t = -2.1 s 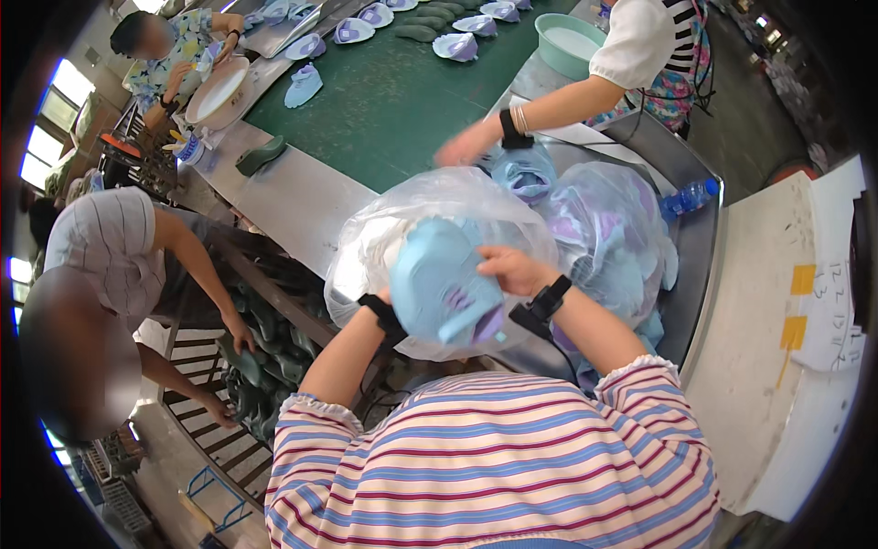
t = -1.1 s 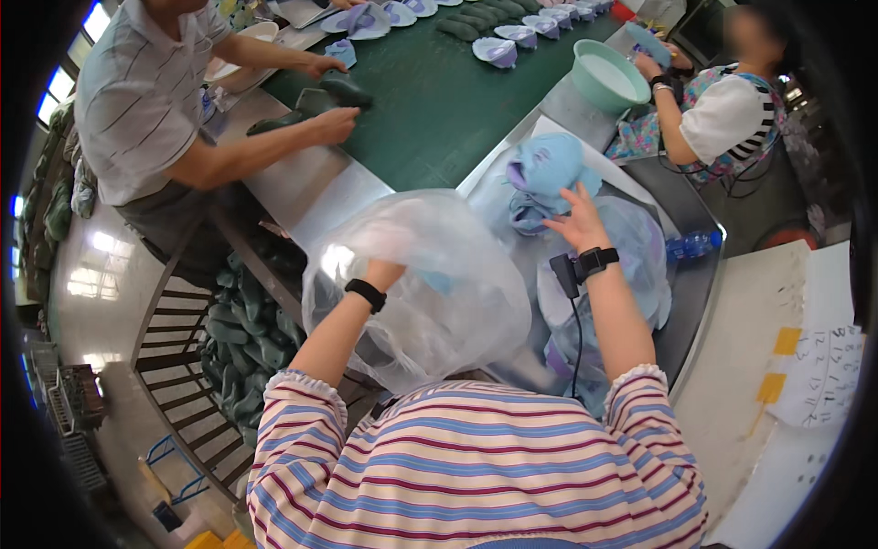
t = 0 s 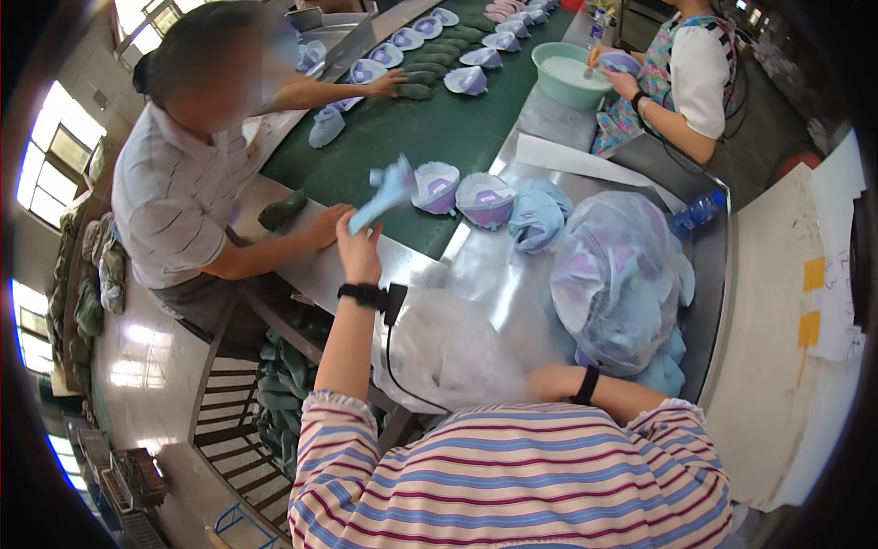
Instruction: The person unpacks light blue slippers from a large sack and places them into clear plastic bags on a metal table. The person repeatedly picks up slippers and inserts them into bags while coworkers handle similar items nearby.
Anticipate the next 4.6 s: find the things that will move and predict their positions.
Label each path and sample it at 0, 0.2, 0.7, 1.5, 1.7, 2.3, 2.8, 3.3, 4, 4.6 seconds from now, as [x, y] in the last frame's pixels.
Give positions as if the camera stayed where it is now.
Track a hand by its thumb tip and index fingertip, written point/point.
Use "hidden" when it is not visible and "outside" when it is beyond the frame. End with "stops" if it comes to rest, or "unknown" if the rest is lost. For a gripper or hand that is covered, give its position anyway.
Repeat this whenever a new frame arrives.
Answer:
clear plastic bag: [446, 350] [464, 326] [591, 338] [654, 521] outside [722, 505] [726, 542] stops
clear bag of blue shoe uppers: [617, 281] [617, 281] [617, 281] [617, 281] [617, 281] [617, 281] [625, 278] [678, 293] [511, 304] [389, 256]
light blue shoe upper: [384, 192] [429, 184] [467, 191] [467, 191] [467, 191] [467, 191] [467, 191] hidden hidden hidden
light blue shoe upper: hidden hidden hidden hidden hidden hidden hidden [611, 354] [616, 347] [632, 299]
left hand: [364, 218]/[357, 208] [433, 215]/[418, 193] [522, 315]/[519, 304] [633, 512]/[637, 509] [646, 529]/[654, 526] [631, 502]/[639, 490] [578, 238]/[551, 215] [643, 263]/[645, 261] [472, 281]/[480, 271] [284, 219]/[291, 196]
right hand: [540, 393]/[540, 392] [561, 340]/[547, 329] [678, 373]/[705, 342] [646, 505]/[657, 491] [688, 517]/[698, 505] [713, 476]/[716, 470] outside [669, 500]/[681, 478] [635, 350]/[637, 340] [630, 317]/[630, 303]

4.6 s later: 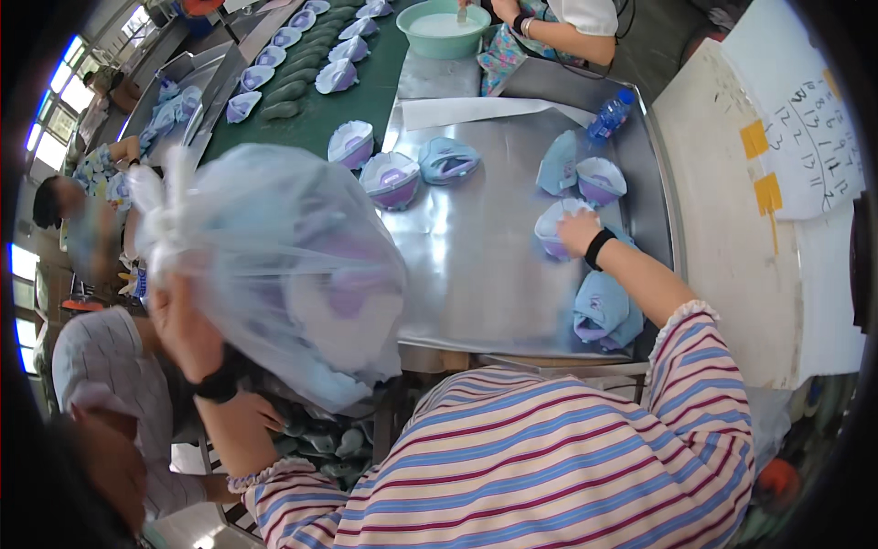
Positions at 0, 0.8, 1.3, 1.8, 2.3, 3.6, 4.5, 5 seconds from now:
clear bag of blue shoe uppers: [288, 274] [335, 314] [420, 266] [413, 260] [409, 276] [427, 275] [404, 280] [406, 284]
light blue shoe upper: [562, 228] [439, 161] stops
bunch of light blue shoe uppers: [606, 309] [607, 304] [608, 302] [596, 240] [596, 217] stops
left hand: [175, 279]/[175, 254] [226, 302]/[228, 268] [393, 306]/[387, 309] [397, 320]/[389, 300] [442, 294]/[429, 273] [408, 262]/[404, 262] [295, 257]/[301, 251] [427, 260]/[422, 249]
right hand: [569, 247]/[564, 232] [490, 201]/[480, 192] [614, 341]/[582, 318] [589, 221]/[575, 219] [573, 158]/[572, 171] [816, 361]/[817, 301] [456, 236]/[446, 213] [460, 251]/[461, 229]

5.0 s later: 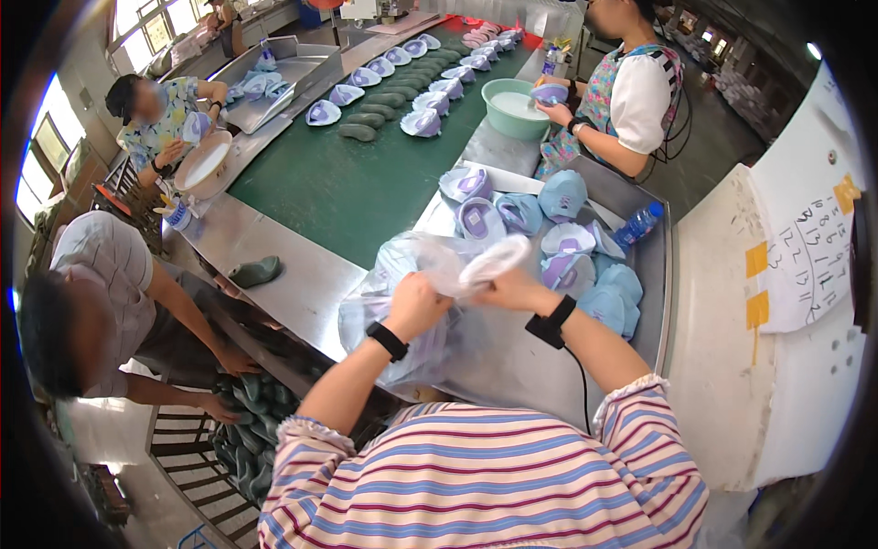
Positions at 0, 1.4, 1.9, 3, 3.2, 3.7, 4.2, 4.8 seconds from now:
clear bag of blue shoe uppers: [418, 313] [442, 301] [431, 298] [423, 293] [427, 295] [437, 315] [439, 301] [431, 299]
left hand: [444, 295]/[443, 285] [383, 377]/[382, 361] [427, 387]/[431, 379] [344, 275]/[329, 247] [350, 277]/[331, 260] [335, 291]/[338, 288] [377, 311]/[382, 296] [385, 361]/[378, 349]
right hand: [474, 298]/[480, 281] [541, 270]/[536, 234] [492, 342]/[496, 340] [526, 234]/[531, 212] [495, 234]/[504, 211] [519, 269]/[512, 267] [535, 311]/[540, 299] [518, 351]/[516, 330]

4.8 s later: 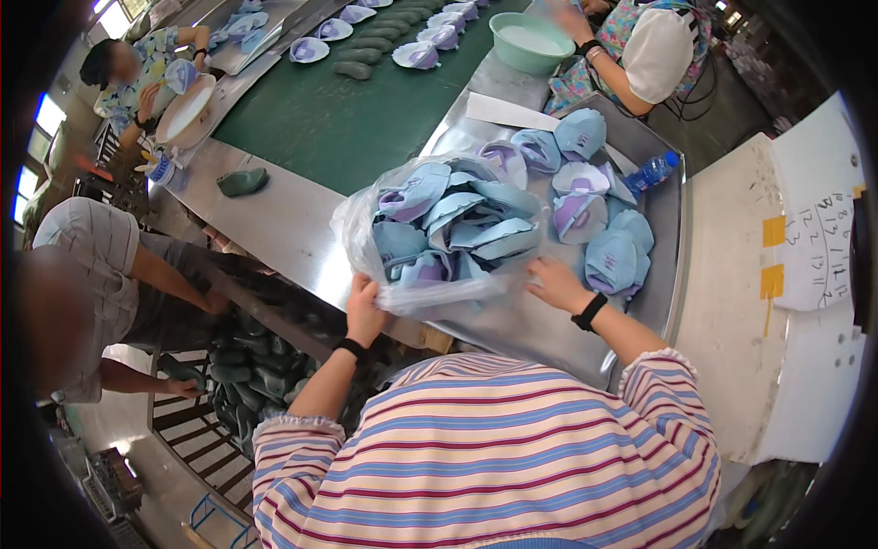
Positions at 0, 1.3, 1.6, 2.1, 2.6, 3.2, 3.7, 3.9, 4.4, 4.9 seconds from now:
clear bag of blue shoe uppers: [439, 233] [446, 256] stops
light blue shoe upper: [416, 191] [421, 202] [455, 227] [437, 228] [544, 203] [602, 198] hidden hidden hidden hidden
light blue shoe upper: hidden hidden hidden hidden [469, 197] [472, 202] [390, 207] [424, 181] [451, 153] [486, 188]
light blue shoe upper: hidden hidden hidden hidden [479, 229] [493, 223] [468, 211] [481, 208] [485, 228] [495, 243]
left hand: [390, 301]/[382, 288] [329, 299]/[330, 238] [93, 315]/[150, 233] [151, 457]/[216, 365] unknown
right hand: [530, 292]/[528, 269] [437, 226]/[436, 189] [499, 246]/[483, 232] [466, 245]/[464, 247] [582, 204]/[587, 183] [601, 207]/[611, 177] [520, 196]/[507, 160] [497, 194]/[481, 180] [513, 247]/[525, 190] [514, 249]/[529, 213]

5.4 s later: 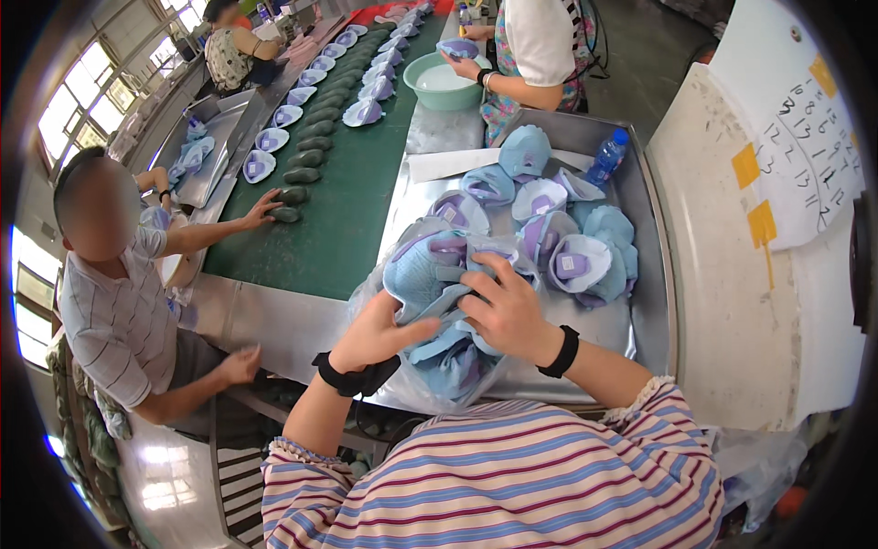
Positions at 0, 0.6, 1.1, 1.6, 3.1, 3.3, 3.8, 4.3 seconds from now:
light blue shoe upper: [425, 272] [419, 194] [506, 182] hidden hidden hidden hidden hidden
light blue shoe upper: [491, 268] [558, 193] [566, 215] stops
light blue shoe upper: hidden [481, 267] [482, 274] [468, 245] [479, 204] hidden hidden hidden
light blue shoe upper: hidden hidden hidden hidden [392, 231] [478, 208] stops
light blue shoe upper: hidden hidden hidden [501, 310] [501, 310] [501, 310] [500, 316] [509, 279]
left hand: [422, 307]/[427, 278] [409, 176]/[410, 165] [450, 298]/[466, 276] [436, 254]/[440, 248] [393, 244]/[384, 228] [469, 280]/[453, 241] [385, 296]/[381, 302] [388, 280]/[386, 282]
right hand: [473, 311]/[471, 304] [569, 188]/[582, 166] [514, 331]/[501, 277] [502, 262]/[508, 232] [475, 290]/[487, 229] [528, 226]/[528, 211] [522, 347]/[502, 327] [538, 259]/[529, 238]

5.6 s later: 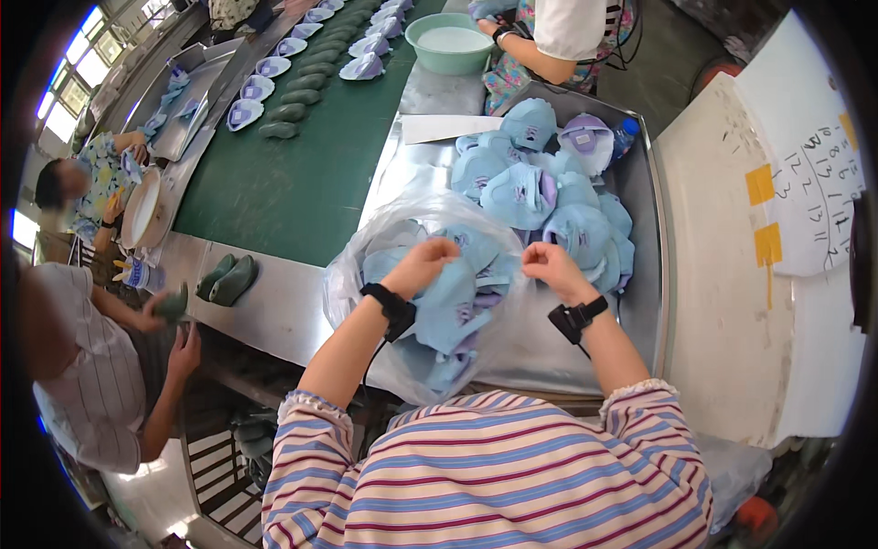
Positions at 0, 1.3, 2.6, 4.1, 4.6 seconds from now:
light blue shoe upper: [447, 295] [475, 263] [344, 233] [179, 152] [172, 199]
light blue shoe upper: hidden [519, 321] [574, 241] stops
left hand: [452, 262]/[456, 255] [452, 266]/[462, 250] [325, 248]/[331, 244] [238, 173]/[236, 164] [358, 356]/[346, 316]
right hand: [523, 273]/[517, 259] [550, 314]/[542, 304] [484, 261]/[473, 233] [482, 292]/[469, 266] [449, 324]/[434, 291]

